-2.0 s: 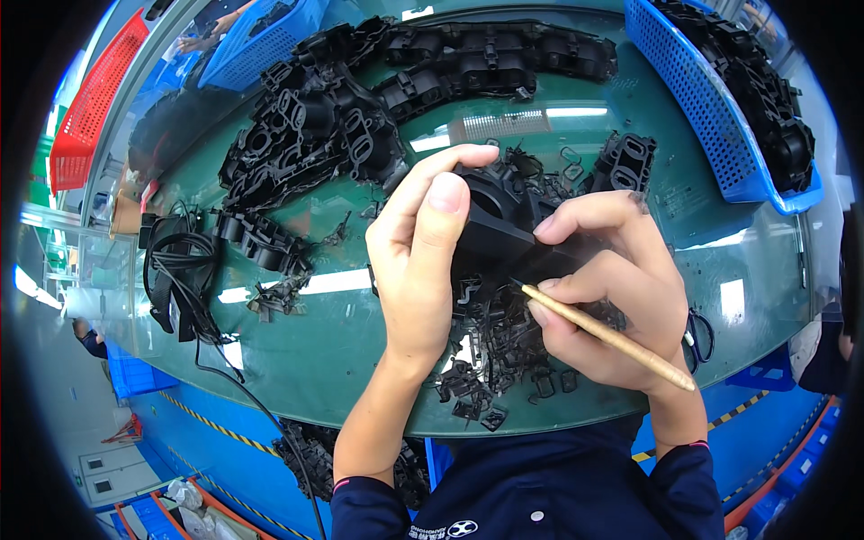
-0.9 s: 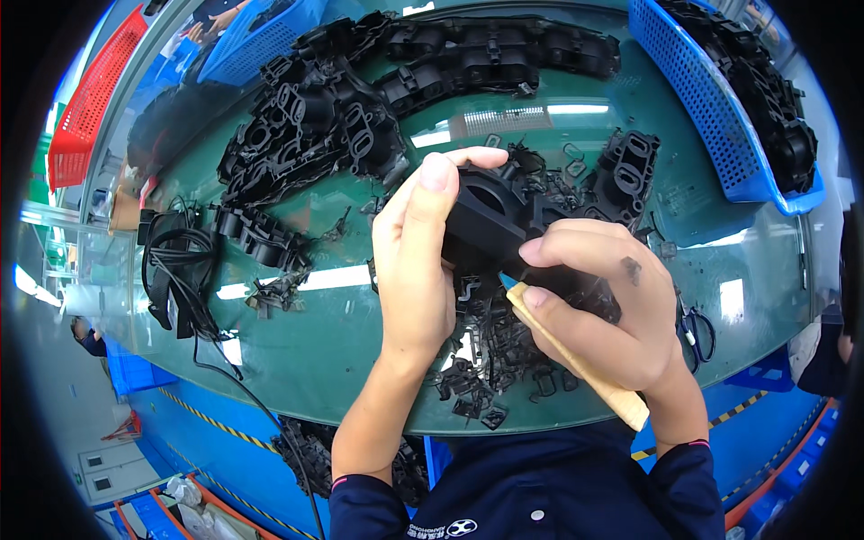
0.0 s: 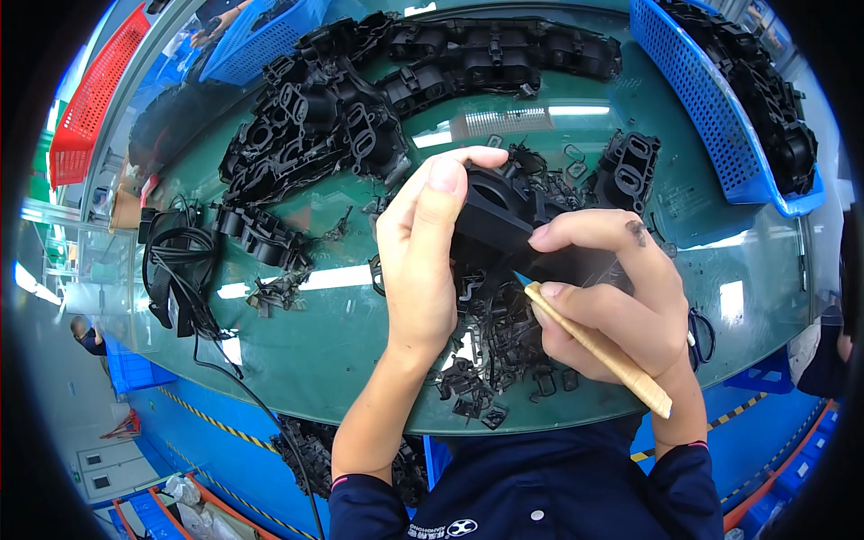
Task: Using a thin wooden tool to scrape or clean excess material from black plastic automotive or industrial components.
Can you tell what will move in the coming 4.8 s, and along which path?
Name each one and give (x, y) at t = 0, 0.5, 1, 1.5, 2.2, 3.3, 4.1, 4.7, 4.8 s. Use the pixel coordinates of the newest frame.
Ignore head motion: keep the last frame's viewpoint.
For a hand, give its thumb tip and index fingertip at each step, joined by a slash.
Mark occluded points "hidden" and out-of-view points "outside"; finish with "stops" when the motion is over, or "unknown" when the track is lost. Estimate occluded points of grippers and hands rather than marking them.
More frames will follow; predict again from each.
wooden-handled scraper tool: (594, 344) (598, 335) (576, 344) (595, 334) (617, 333) (591, 340) (584, 358) (714, 238) (715, 295)
black molded plastic component: (502, 229) (506, 229) (504, 227) (504, 228) (512, 227) (506, 229) (495, 231) (500, 284) (484, 305)
left hand: (445, 158)/(496, 158) (461, 164)/(498, 161) (447, 161)/(495, 161) (443, 160)/(499, 161) (464, 169)/(492, 157) (450, 163)/(492, 161) (417, 155)/(486, 154) (372, 326)/(482, 143) (335, 355)/(472, 144)
right hand: (543, 310)/(556, 295) (550, 305)/(558, 286) (536, 299)/(548, 291) (540, 309)/(552, 296) (557, 303)/(581, 290) (536, 307)/(554, 294) (521, 343)/(533, 325) (702, 202)/(677, 175) (691, 201)/(643, 161)

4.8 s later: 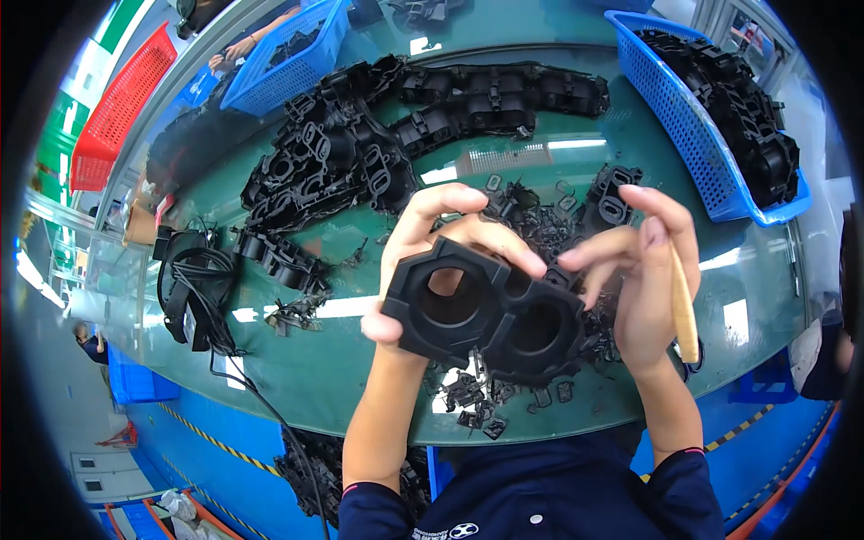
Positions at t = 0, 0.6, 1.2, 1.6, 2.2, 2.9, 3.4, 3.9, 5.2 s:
wooden-handled scraper tool: (682, 300) (625, 302) (596, 284) (599, 283) (734, 88) (643, 234) (645, 251) (634, 245) (606, 226)
black molded plastic component: (483, 310) (506, 274) (517, 257) (517, 238) (755, 98) (728, 77) stops
black molded plastic component: (602, 216) (602, 216) (602, 216) (602, 216) (602, 216) (602, 216) (602, 216) (602, 216) (570, 254)
left hand: (368, 346)/(474, 188) (415, 313)/(472, 169) (492, 296)/(468, 178) (411, 197)/(422, 180) (463, 211)/(469, 202) unknown
right hand: (654, 223)/(615, 193) (550, 291)/(558, 206) (522, 293)/(576, 200) (525, 288)/(580, 203) (721, 82)/(736, 73) (624, 201)/(628, 188) (620, 218)/(628, 206) (614, 221)/(619, 208) (581, 227)/(602, 169)

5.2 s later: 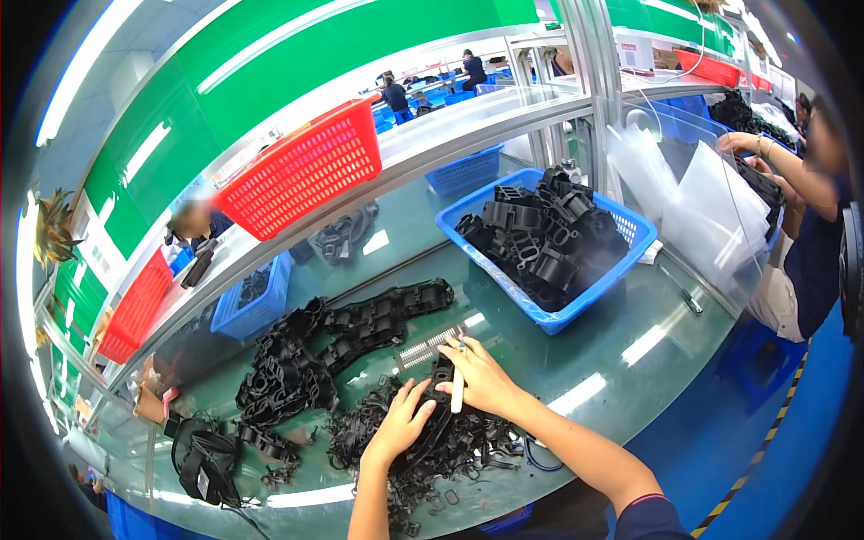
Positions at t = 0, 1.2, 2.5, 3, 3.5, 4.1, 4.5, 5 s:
wooden-handled scraper tool: (458, 382) (494, 361) (427, 354) (424, 370) (426, 396) (441, 332) (420, 361) (425, 374)
black molded plastic component: (433, 409) (445, 402) (386, 405) (386, 416) stops
left hand: (434, 409)/(426, 383) (427, 422)/(425, 403) (365, 403)/(384, 374) (354, 393)/(389, 382) (366, 391)/(393, 386) (392, 407)/(378, 379) (413, 420)/(362, 388) (414, 424)/(365, 391)
right hand: (438, 390)/(442, 347) (460, 365)/(472, 336) (401, 362)/(397, 346) (395, 378)/(391, 367) (398, 380)/(394, 371) (413, 341)/(414, 334) (390, 377)/(391, 368) (395, 386)/(392, 377)

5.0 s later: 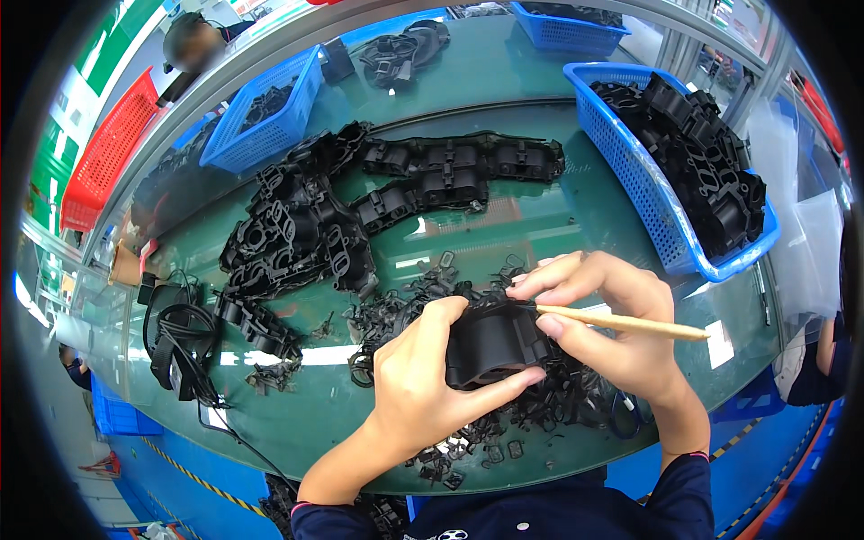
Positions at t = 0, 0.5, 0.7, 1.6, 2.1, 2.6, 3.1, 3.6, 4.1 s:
wooden-handled scraper tool: (616, 321) (601, 348) (610, 338) (641, 287) (630, 294) (585, 375) (655, 309) (667, 245) (624, 321)
black molded plastic component: (493, 344) (500, 345) (503, 343) (492, 328) (493, 328) (488, 327) (482, 327) (466, 313) (486, 336)
left hand: (530, 371)/(469, 306) (534, 369)/(476, 307) (540, 376)/(483, 302) (515, 339)/(451, 298) (517, 337)/(455, 302) (512, 340)/(457, 301) (521, 360)/(456, 297) (510, 351)/(450, 280) (520, 374)/(462, 293)
right hand: (543, 320)/(548, 305) (541, 296)/(553, 290) (571, 265)/(576, 264) (572, 291)/(572, 288) (558, 304)/(564, 302) (535, 324)/(544, 313) (599, 245)/(608, 243) (616, 227)/(600, 218) (541, 329)/(532, 307)

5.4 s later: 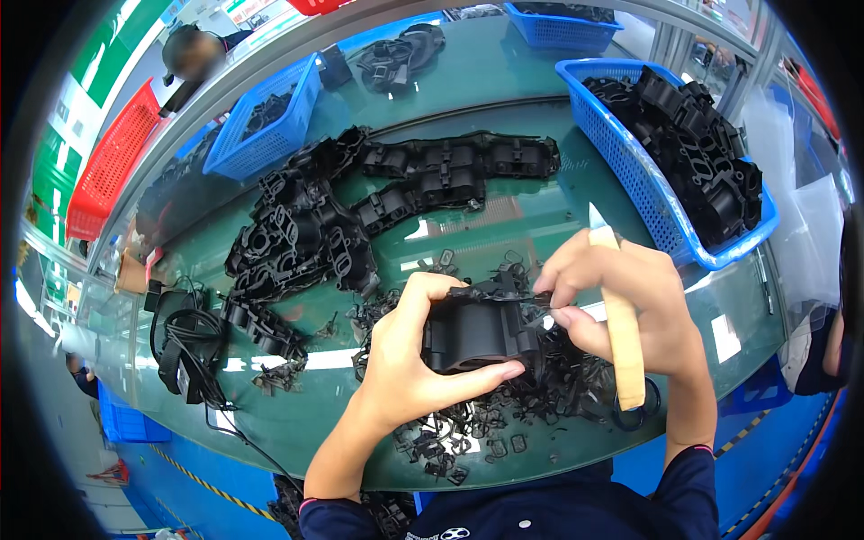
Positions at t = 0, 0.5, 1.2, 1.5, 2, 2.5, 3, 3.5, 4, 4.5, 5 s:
wooden-handled scraper tool: (618, 310) (607, 323) (578, 324) (578, 328) (623, 292) (552, 336) (599, 322) (590, 348) (587, 367) (573, 389) (649, 289)
black molded plastic component: (483, 331) (493, 336) (475, 317) (484, 325) (469, 353) (481, 345) (478, 350) (463, 383) (455, 385) (458, 385) (476, 374)
left hand: (515, 368)/(462, 291) (520, 366)/(472, 296) (500, 341)/(467, 258) (499, 340)/(481, 272) (427, 279)/(483, 275) (464, 296)/(475, 264) (427, 272)/(487, 277) (448, 268)/(503, 296) (439, 270)/(482, 292) (442, 273)/(487, 295) (450, 265)/(513, 299)
right hand: (561, 315)/(572, 300) (537, 329)/(522, 286) (507, 342)/(522, 292) (511, 338)/(527, 302) (548, 271)/(542, 285) (491, 335)/(524, 308) (541, 294)/(530, 292) (525, 319)/(525, 302) (511, 364)/(517, 349) (504, 350)/(507, 336) (559, 273)/(575, 258)

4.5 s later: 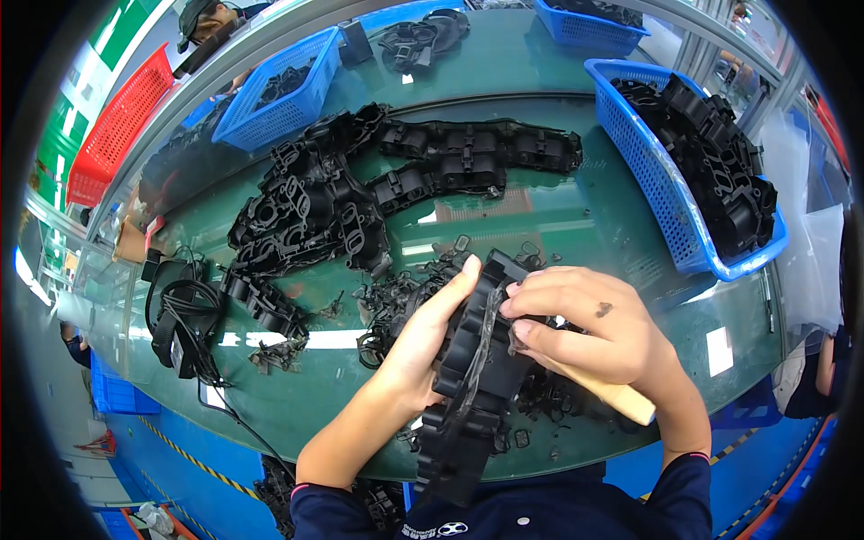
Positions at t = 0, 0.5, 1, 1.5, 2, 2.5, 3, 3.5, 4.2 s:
wooden-handled scraper tool: (594, 386) (678, 291) (633, 326) (626, 283) (610, 280) (600, 264) (633, 297) (603, 346) (593, 368)
black molded plastic component: (473, 375) (493, 365) (479, 364) (486, 369) (500, 361) (499, 351) (481, 292) (475, 284) (461, 279)
left hand: (465, 257)/(508, 284) (476, 250)/(534, 291) (453, 244)/(517, 281) (494, 268)/(532, 296) (488, 269)/(521, 282) (536, 336)/(579, 342) (493, 306)/(507, 296) (494, 308)/(488, 292) (492, 319)/(479, 295)
right hand: (525, 342)/(532, 327) (591, 267)/(609, 253) (548, 319)/(565, 302) (552, 279)/(560, 262) (556, 248)/(559, 247) (553, 233)/(560, 238) (579, 263)/(588, 256) (535, 346)/(544, 328) (535, 351)/(542, 342)

